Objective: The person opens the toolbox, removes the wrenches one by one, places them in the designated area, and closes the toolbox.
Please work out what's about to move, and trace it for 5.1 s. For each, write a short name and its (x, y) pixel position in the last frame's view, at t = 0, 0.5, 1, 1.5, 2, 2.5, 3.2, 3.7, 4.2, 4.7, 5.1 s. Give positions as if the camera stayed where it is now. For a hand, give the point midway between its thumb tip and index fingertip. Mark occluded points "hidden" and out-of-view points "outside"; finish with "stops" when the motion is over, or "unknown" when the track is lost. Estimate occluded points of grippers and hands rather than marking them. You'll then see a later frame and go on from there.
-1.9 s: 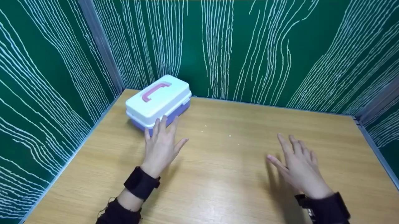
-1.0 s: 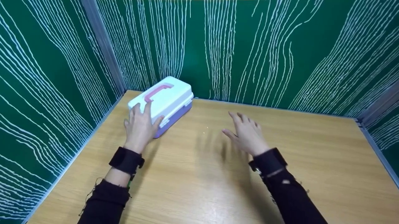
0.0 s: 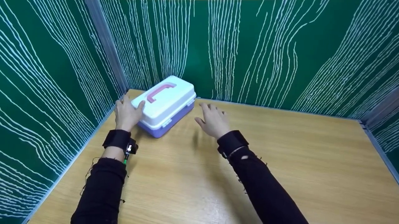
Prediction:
white and purple toolbox with pink handle: (164, 105) (164, 105) (164, 105) (168, 109) (174, 115) (180, 119) (188, 122) (199, 128) (213, 135) (223, 144) (230, 149)
left hand: (142, 96) (144, 100) (145, 101) (148, 103) (154, 107) unknown
right hand: (205, 109) (199, 110) (200, 110) (201, 108) (209, 108) (213, 106) (223, 112) (237, 121) (253, 134) (266, 152) (276, 161)

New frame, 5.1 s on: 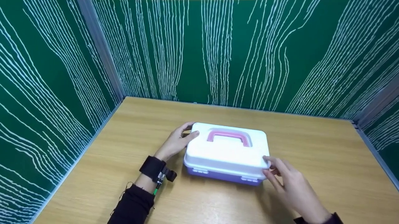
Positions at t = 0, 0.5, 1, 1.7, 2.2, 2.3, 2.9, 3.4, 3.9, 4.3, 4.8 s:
white and purple toolbox with pink handle: (227, 152) (229, 153) (228, 153) (229, 153) (235, 155) (237, 155) (243, 159) (242, 161) stops
left hand: (205, 125) (202, 140) (202, 150) (203, 148) (207, 141) (209, 139) (217, 134) (227, 132) (228, 131) (227, 132) (229, 136)
right hand: (272, 162) (280, 132) (268, 127) (273, 133) (283, 145) (284, 148) (288, 168) (278, 179) (272, 185) (278, 171) (271, 151)

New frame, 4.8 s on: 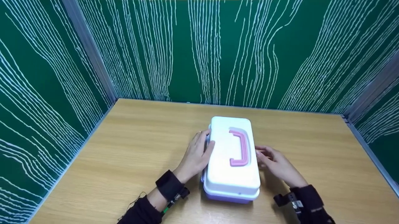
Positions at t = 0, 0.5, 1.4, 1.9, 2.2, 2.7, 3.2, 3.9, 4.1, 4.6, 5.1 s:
left hand: (220, 134) (237, 174) (239, 177) stops
right hand: (262, 148) (261, 149) (260, 151) (260, 151) (260, 151) (262, 150) (264, 147) (269, 145) (273, 146) (272, 156) (262, 159)

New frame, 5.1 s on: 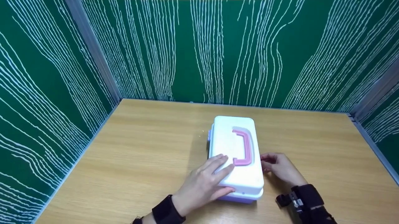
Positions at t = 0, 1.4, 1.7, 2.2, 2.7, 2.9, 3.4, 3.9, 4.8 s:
white and purple toolbox with pink handle: (235, 159) (237, 159) (238, 159) (238, 159) (246, 159) stops
left hand: (243, 177) (222, 148) (224, 150) (226, 149) (232, 149) (233, 149) (233, 150) (232, 149) (230, 146)
right hand: (266, 159) (272, 153) (270, 155) (270, 158) (278, 158) (279, 157) (278, 157) (277, 155) (277, 150)

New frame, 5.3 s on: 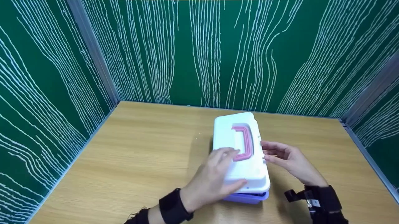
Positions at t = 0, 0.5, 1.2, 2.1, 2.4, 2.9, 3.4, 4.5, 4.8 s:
left hand: (252, 164) (272, 176) (267, 173) (265, 171) (261, 170) (255, 169) (249, 166) (225, 160) (216, 159)

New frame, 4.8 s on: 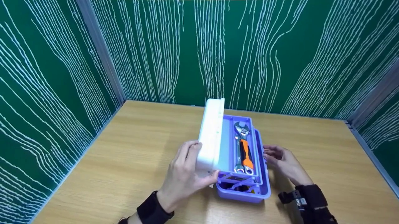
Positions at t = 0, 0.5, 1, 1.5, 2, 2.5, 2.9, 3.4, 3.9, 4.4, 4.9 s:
white and purple toolbox with pink handle: (235, 156) (230, 155) (226, 156) (222, 156) (219, 156) stops
left hand: (218, 157) (206, 158) (195, 159) (187, 162) (184, 166) (182, 171) (181, 174) (182, 176) (182, 177) (171, 168) (168, 146)

